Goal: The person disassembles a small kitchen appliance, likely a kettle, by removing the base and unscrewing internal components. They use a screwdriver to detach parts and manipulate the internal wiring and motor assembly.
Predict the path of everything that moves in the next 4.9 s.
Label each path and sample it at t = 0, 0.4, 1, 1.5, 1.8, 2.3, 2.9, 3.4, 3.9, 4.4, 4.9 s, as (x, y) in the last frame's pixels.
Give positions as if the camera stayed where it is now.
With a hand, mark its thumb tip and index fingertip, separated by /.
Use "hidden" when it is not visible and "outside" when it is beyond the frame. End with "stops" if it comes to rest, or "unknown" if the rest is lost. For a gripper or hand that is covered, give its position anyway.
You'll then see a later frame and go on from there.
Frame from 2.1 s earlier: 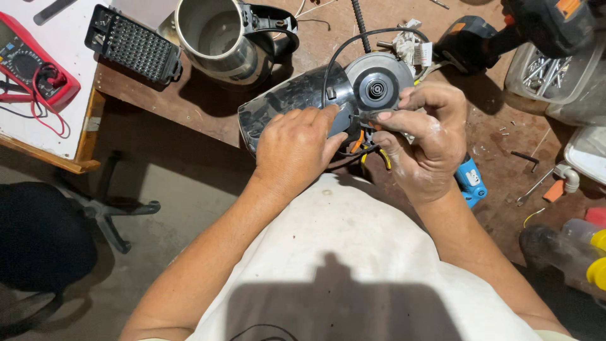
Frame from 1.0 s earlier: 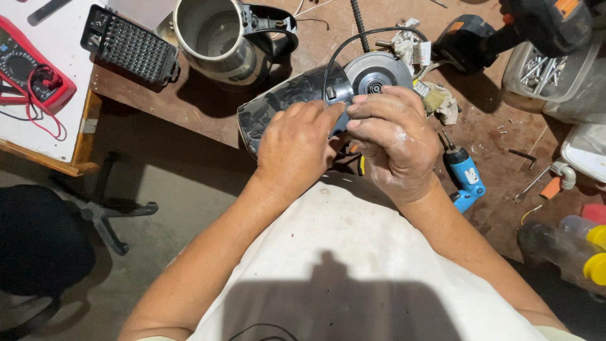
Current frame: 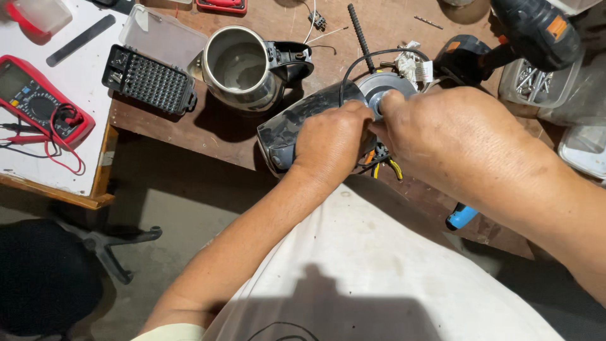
black electric kettle with grey handle: (303, 123) (303, 119) (307, 115) (305, 116) (310, 116) (320, 129) (337, 125) (328, 132) stops
black and orange screwdriver: hidden hidden hidden hidden hidden (437, 100) (462, 115) stops
long thin metal rod tool: hidden hidden hidden hidden hidden (455, 163) (455, 163) (445, 149) (481, 132) (460, 146) (491, 114)
left hand: (364, 127)/(362, 131) (365, 126)/(367, 128) (370, 124)/(368, 124) (370, 114)/(354, 113) (373, 124)/(353, 122) (370, 137)/(355, 91) (370, 150)/(365, 105) (358, 163)/(348, 119) (362, 155)/(353, 127) stops
right hand: (373, 127)/(410, 121) (420, 134)/(407, 137) (398, 160)/(388, 136) (386, 157)/(369, 99) (404, 123)/(397, 123) (453, 121)/(418, 118) (450, 126)/(462, 121) (431, 156)/(437, 152) (437, 128)/(428, 125) (416, 144)/(412, 136) (449, 115)/(434, 119)

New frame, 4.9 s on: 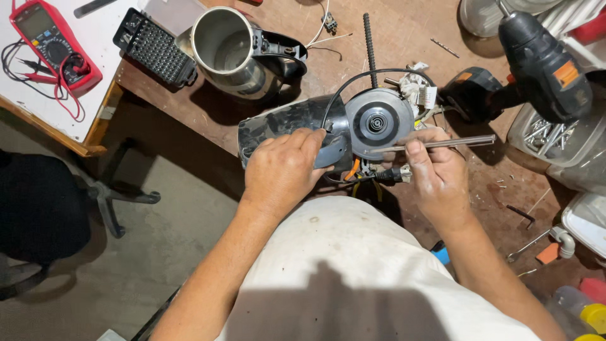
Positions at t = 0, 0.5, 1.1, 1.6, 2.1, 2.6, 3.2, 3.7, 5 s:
black electric kettle with grey handle: (292, 131) (295, 130) (301, 134) (298, 143) (303, 143) (317, 135) (292, 143) stops
round black kettle bottom cover with white label: hidden hidden hidden hidden hidden (343, 134) (298, 141) (289, 144) (292, 144)
long thin metal rod tool: (436, 144) (417, 159) (409, 183) (411, 189) (405, 186) (398, 182) stops
left hand: (324, 164)/(321, 134) (313, 174)/(314, 132) (276, 188)/(280, 145) (250, 179)/(260, 144) (250, 177)/(257, 117) (267, 116)/(283, 114) (256, 163)/(254, 108) (255, 135)/(264, 129) (271, 140)/(257, 134)
right hand: (414, 140)/(402, 142) (415, 164)/(413, 177) (403, 186)/(407, 188) (409, 192)/(421, 191) (359, 166)/(364, 154) (288, 165)/(290, 147) (310, 167)/(312, 153) (311, 174)/(312, 165) (305, 172)/(310, 158)

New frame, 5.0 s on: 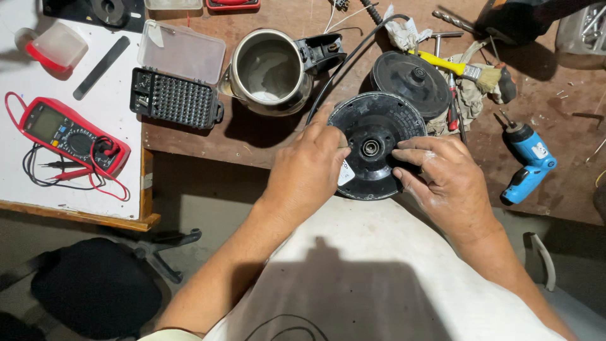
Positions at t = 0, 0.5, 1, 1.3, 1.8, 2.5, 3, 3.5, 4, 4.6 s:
black electric kettle with grey handle: (369, 150) (366, 151) (334, 153) (326, 148) (319, 139) (345, 140) (362, 148) (371, 149) (371, 153) (360, 136)
round black kettle bottom cover with white label: (371, 147) (372, 144) (376, 146) (384, 149) (393, 148) (405, 171) (370, 148) (366, 138) (370, 138) (447, 149)
black and orange screwdriver: (506, 83) (506, 83) (506, 83) (506, 83) (506, 83) (498, 72) (507, 101) (434, 108) (453, 108) (508, 130)
left hand: (346, 151)/(333, 151) (306, 141)/(303, 135) (333, 191)/(303, 121) (331, 193)/(304, 119) (332, 194)/(293, 134) (336, 153)/(324, 108) (342, 122)/(345, 88) (350, 109)/(363, 85) (344, 110)/(363, 91) (394, 152)/(383, 138)
right hand: (395, 169)/(395, 154) (396, 170)/(396, 156) (451, 185)/(452, 174) (466, 151)/(470, 145) (445, 105)/(459, 100) (493, 77)/(501, 69) (499, 106)/(492, 89) (461, 124)/(459, 121) (445, 123)/(438, 105) (490, 143)/(496, 114)

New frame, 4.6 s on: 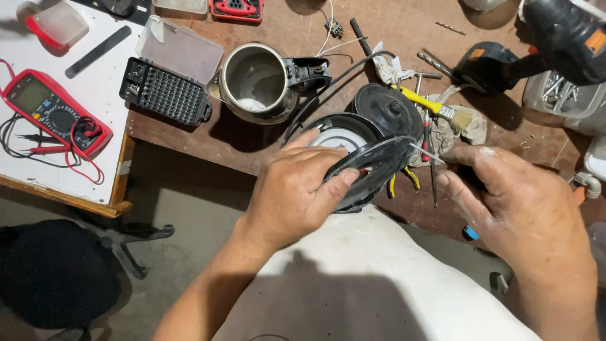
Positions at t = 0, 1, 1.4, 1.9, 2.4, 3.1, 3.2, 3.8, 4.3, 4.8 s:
black electric kettle with grey handle: (339, 156) (351, 163) (351, 163) (351, 163) (351, 163) (323, 161) (319, 162) (327, 157) (334, 157) (340, 164)
round black kettle bottom cover with white label: (369, 172) (214, 252) (44, 184) hidden hidden outside outside outside outside hidden
black and orange screwdriver: (459, 170) (476, 181) (450, 200) (395, 242) (399, 221) (429, 179) (426, 179) (434, 177) (467, 157) (451, 171)
left hand: (352, 173)/(347, 159) (188, 260)/(180, 248) (50, 201)/(51, 192) unknown
right hand: (445, 180)/(453, 155) (460, 190)/(462, 169) (440, 206)/(447, 194) (383, 244)/(393, 234) (388, 226)/(400, 211) (420, 185)/(440, 163) (418, 186)/(437, 165) (431, 190)/(445, 169) (480, 171)/(484, 153) (450, 167)/(474, 157)

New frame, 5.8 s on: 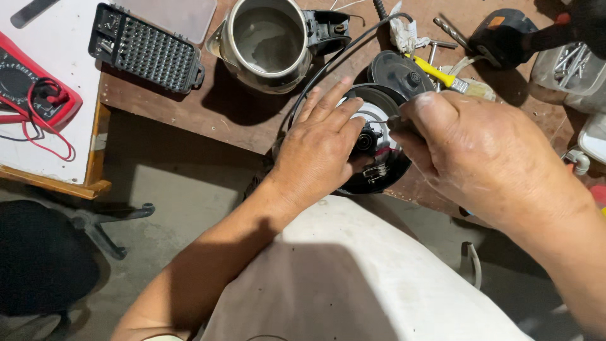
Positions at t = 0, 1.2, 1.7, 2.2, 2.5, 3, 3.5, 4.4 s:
black electric kettle with grey handle: (369, 140) (364, 134) (362, 134) (356, 141) (354, 142) (350, 142) (350, 142) (351, 133)
black and orange screwdriver: (402, 124) (396, 118) (394, 120) (380, 95) hidden hidden hidden (426, 118)
left hand: (343, 146)/(360, 126) (366, 156)/(357, 126) (366, 156)/(354, 125) (379, 119)/(378, 118) (373, 106)/(364, 109) (379, 113)/(377, 106) (374, 113)/(378, 100) (350, 114)/(350, 127)
right hand: (403, 133)/(427, 118) (392, 172)/(418, 132) (410, 131)/(413, 115) (424, 123)/(416, 121) (390, 93)/(441, 89) (399, 104)/(435, 101) (420, 109)/(425, 115) (460, 126)/(457, 125)

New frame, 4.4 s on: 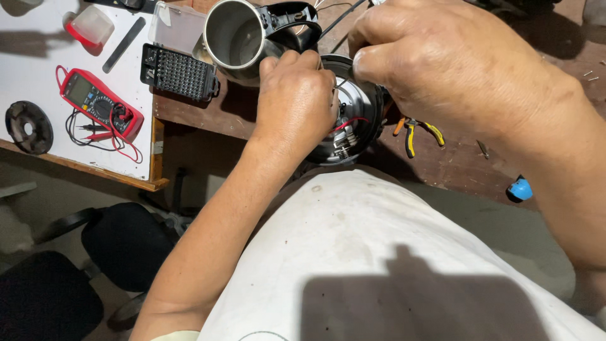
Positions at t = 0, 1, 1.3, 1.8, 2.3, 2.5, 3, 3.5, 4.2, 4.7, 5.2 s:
black and orange screwdriver: (352, 76) (446, 103) (411, 112) (390, 119) (392, 118) (392, 116) (422, 99) (382, 115) (377, 115) (366, 123) (351, 100)
left hand: (317, 91)/(317, 104) (321, 92)/(334, 86) (320, 89)/(328, 84) (307, 95)/(316, 90) (306, 95)/(319, 88) (304, 93)/(319, 91) (327, 137)/(311, 86) (334, 138)/(321, 93) stops
right hand: (392, 78)/(383, 77) (456, 114)/(470, 89) (418, 122)/(421, 100) (398, 135)/(392, 114) (403, 135)/(397, 113) (404, 135)/(399, 113) (415, 111)/(436, 80) (373, 124)/(391, 95) (371, 125)/(389, 98) (363, 136)/(378, 112) (343, 113)/(365, 94)

